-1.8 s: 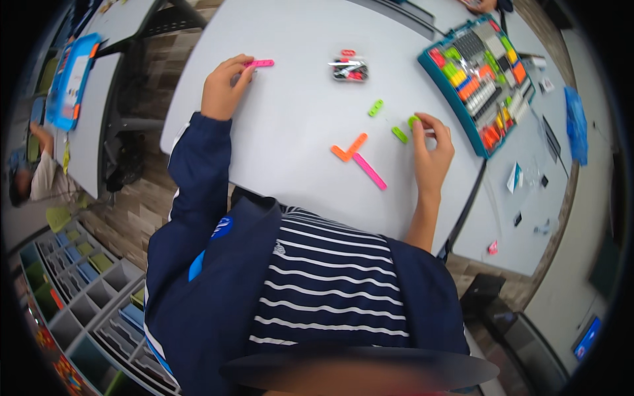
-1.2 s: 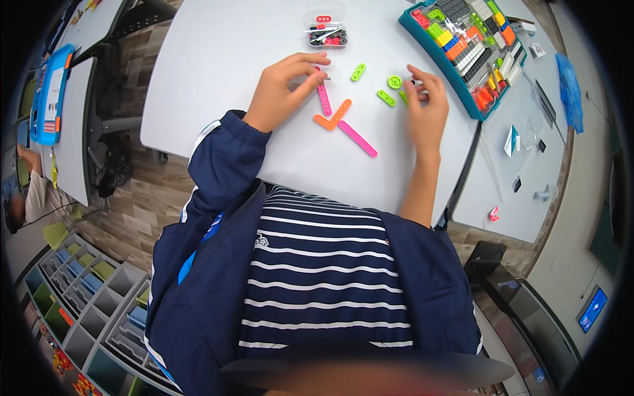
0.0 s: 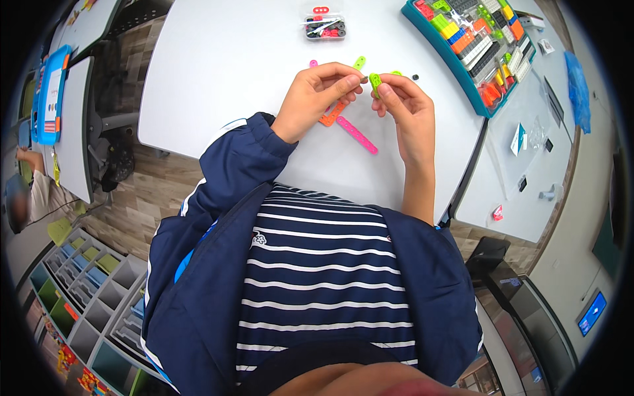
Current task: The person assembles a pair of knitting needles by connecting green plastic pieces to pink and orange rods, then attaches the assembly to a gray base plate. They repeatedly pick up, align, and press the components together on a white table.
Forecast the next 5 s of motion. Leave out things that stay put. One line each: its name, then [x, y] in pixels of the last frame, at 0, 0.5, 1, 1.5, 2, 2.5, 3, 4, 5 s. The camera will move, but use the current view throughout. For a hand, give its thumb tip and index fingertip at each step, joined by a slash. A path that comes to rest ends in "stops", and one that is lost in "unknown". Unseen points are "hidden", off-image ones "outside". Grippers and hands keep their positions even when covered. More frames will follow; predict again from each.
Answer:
short green beam: [375, 85] [371, 89] [366, 90] [365, 89] [364, 81] [353, 70] [364, 83] [359, 88] [373, 79]
green round disc: [396, 73] [396, 73] [396, 73] [396, 73] [396, 73] [376, 80] [359, 84] stops
thin metal screw: [364, 80] [361, 85] [373, 89] [353, 91] [356, 86] hidden hidden hidden [361, 81]
left hand: [355, 79]/[363, 80] [355, 86]/[363, 83] [356, 87]/[362, 78] [346, 87]/[356, 74] [347, 80]/[353, 66] [336, 69]/[341, 58] [345, 80]/[350, 70] [348, 84]/[354, 77] [348, 92]/[362, 68]
right hand: [379, 88]/[373, 79] [376, 94]/[372, 85] [368, 95]/[373, 83] [400, 83]/[406, 75] [398, 89]/[401, 75] [368, 86]/[378, 69] [351, 96]/[364, 73] [349, 97]/[355, 77] [362, 94]/[367, 68]

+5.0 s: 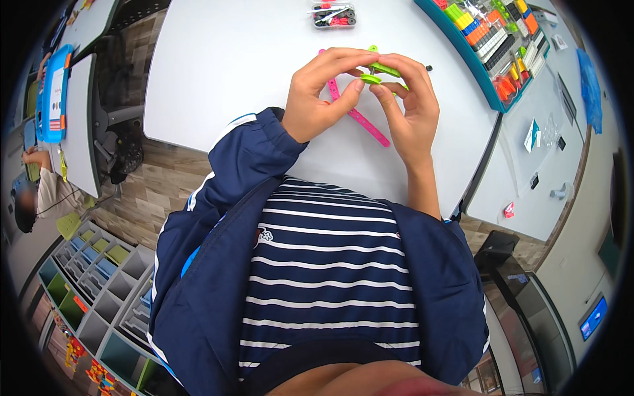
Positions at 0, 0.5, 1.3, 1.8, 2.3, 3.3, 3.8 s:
green round disc: [371, 79] [370, 77] [370, 81] [369, 79] [359, 72] [376, 76] [370, 72]
thin metal screw: [372, 71] [379, 77] [388, 85] hidden hidden hidden hidden
left hand: [360, 82]/[373, 58] [358, 81]/[367, 67] [363, 82]/[368, 68] [361, 82]/[366, 68] [361, 75]/[363, 60] [365, 79]/[374, 53] [363, 79]/[364, 67]
right hand: [374, 85]/[379, 59] [374, 85]/[374, 66] [376, 84]/[369, 63] [376, 82]/[366, 64] [367, 86]/[371, 60] stops

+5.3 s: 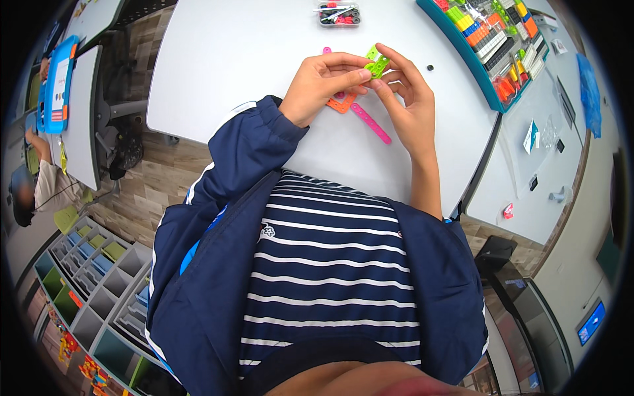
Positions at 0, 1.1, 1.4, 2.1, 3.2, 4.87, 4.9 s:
short green beam: [379, 65] [375, 64] [363, 48] [364, 88] [369, 103] [356, 118] [352, 117]
green round disc: [372, 69] [365, 62] [351, 48] [360, 82] [363, 95] [349, 112] [346, 112]
short green beam: [400, 89] [400, 89] [400, 89] [387, 85] [377, 95] [359, 114] [356, 113]
thin metal screw: hidden hidden hidden hidden [358, 107] [347, 122] [344, 121]
left hand: [364, 73]/[370, 64] [357, 55]/[369, 49] [341, 43]/[353, 33] [345, 81]/[364, 65] [351, 102]/[359, 79] [340, 119]/[348, 98] [335, 118]/[342, 97]
right hand: [373, 83]/[376, 48] [369, 75]/[375, 58] [409, 66]/[415, 52] [394, 84]/[386, 78] [361, 113]/[372, 82] [358, 129]/[369, 111] [356, 130]/[367, 111]

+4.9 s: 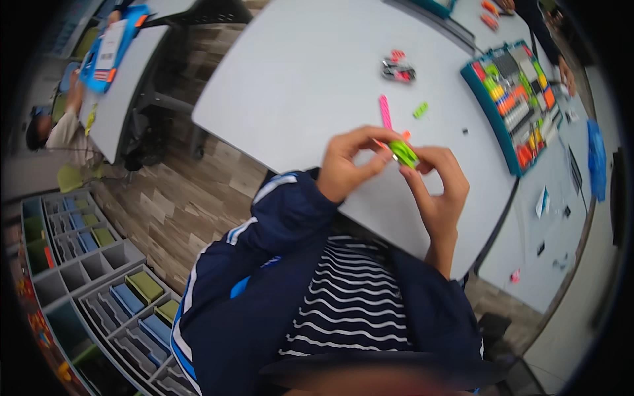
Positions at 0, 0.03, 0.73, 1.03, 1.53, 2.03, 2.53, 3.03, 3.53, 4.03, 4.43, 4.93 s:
short green beam: [402, 155] [399, 154] [392, 148] [381, 145] [366, 135] [375, 139] [378, 141] [379, 144] [383, 145] [382, 147] stops
green round disc: [397, 149] [395, 148] [386, 140] [376, 136] [361, 125] [370, 130] [374, 131] [376, 135] stops
short green beam: [407, 151] [404, 150] [397, 143] [388, 141] [372, 131] [381, 135] [384, 136] [385, 139] [387, 140] [386, 144] stops
thin metal screw: [394, 158] [392, 157] [382, 148] hidden hidden hidden hidden hidden hidden hidden hidden hidden
small pink packet: [515, 276] [515, 276] [515, 276] [515, 276] [515, 276] [514, 270] [551, 238] [553, 211] [554, 205] [555, 199] [542, 221] [515, 257]
clear plastic bag: [559, 197] [559, 197] [559, 197] [559, 197] [559, 197] [559, 197] [559, 197] [559, 197] [559, 196] [558, 192] [566, 219] [512, 241]
left hand: [388, 155]/[399, 137] [384, 152]/[394, 135] [374, 144]/[381, 124] [361, 139]/[372, 121] [352, 126]/[363, 112] [362, 130]/[372, 118] [366, 132]/[376, 119] [369, 137]/[377, 123] stops
right hand: [403, 167]/[415, 151] [401, 167]/[414, 151] [393, 158]/[406, 139] [386, 160]/[399, 144] [469, 176]/[486, 166] [506, 268]/[516, 269] [548, 236]/[550, 235] [549, 213]/[553, 211] [550, 202]/[552, 202] [551, 198]/[553, 197] [563, 223]/[566, 222] [504, 251]/[511, 248]

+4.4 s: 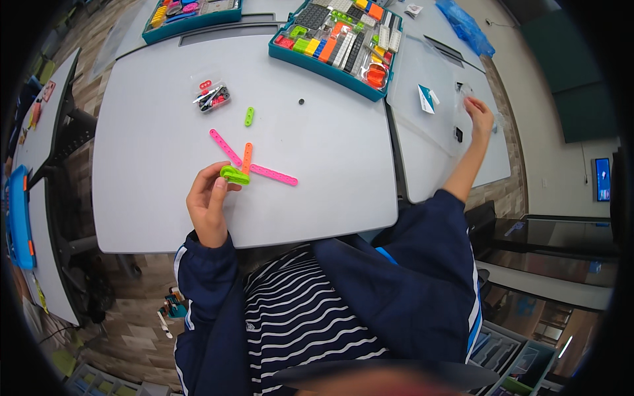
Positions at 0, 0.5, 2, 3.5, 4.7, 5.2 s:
short green beam: [236, 178] [235, 179] [246, 180] [255, 177] [260, 166] [260, 161]
green round disc: [229, 173] [228, 174] [239, 175] [247, 173] [253, 160] [254, 155]
short green beam: [238, 173] [238, 175] [248, 175] [256, 174] [259, 161] [260, 157]
small pink packet: [443, 116] [438, 163] [431, 153] stops
clear plastic bag: [464, 95] [423, 155] [421, 147] stops
blue and white paper packet: [428, 98] [428, 98] [424, 97] [337, 41] [357, 36] [348, 38]
left hand: [222, 178]/[227, 162] [221, 180]/[226, 164] [233, 181]/[236, 165] [243, 179]/[245, 165] [252, 170]/[251, 151] [252, 165]/[253, 150]
right hand: [465, 100]/[468, 97] [427, 166]/[431, 159] [423, 104]/[429, 103] [341, 58]/[343, 51] [364, 40]/[369, 37] [355, 31]/[358, 28]

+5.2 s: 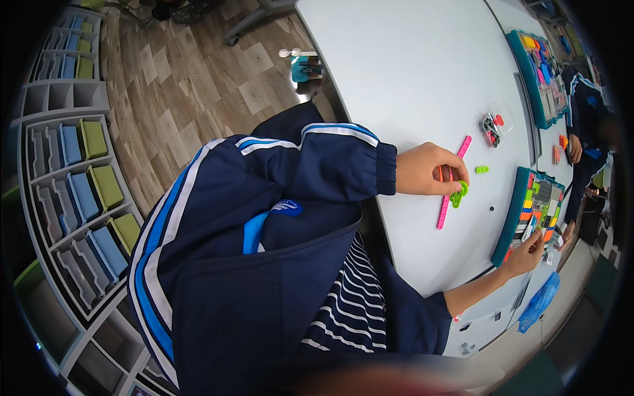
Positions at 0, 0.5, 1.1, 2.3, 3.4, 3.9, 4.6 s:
short green beam: [458, 195] [457, 194] [454, 150] [454, 194] [472, 190] [475, 192] [465, 194]
green round disc: [462, 188] [461, 186] [454, 140] [459, 185] [472, 184] [473, 185] [465, 188]
short green beam: [462, 195] [461, 192] [458, 149] [460, 196] [476, 189] [479, 191] [468, 194]
thin metal screw: hidden hidden hidden [447, 190] [460, 190] [459, 190] hidden
small black nut: [492, 208] [492, 208] [492, 208] [474, 193] hidden hidden hidden
left hand: [456, 190]/[463, 185] [454, 187]/[462, 182] [449, 135]/[459, 131] [456, 175]/[466, 180] [463, 186]/[477, 179] [465, 186]/[480, 181] [457, 188]/[469, 183]
right hand: [539, 232]/[539, 231] [529, 225]/[529, 221] [483, 207]/[495, 197] [471, 198]/[477, 189] [468, 197]/[485, 185] [471, 197]/[484, 183] [455, 194]/[470, 183]

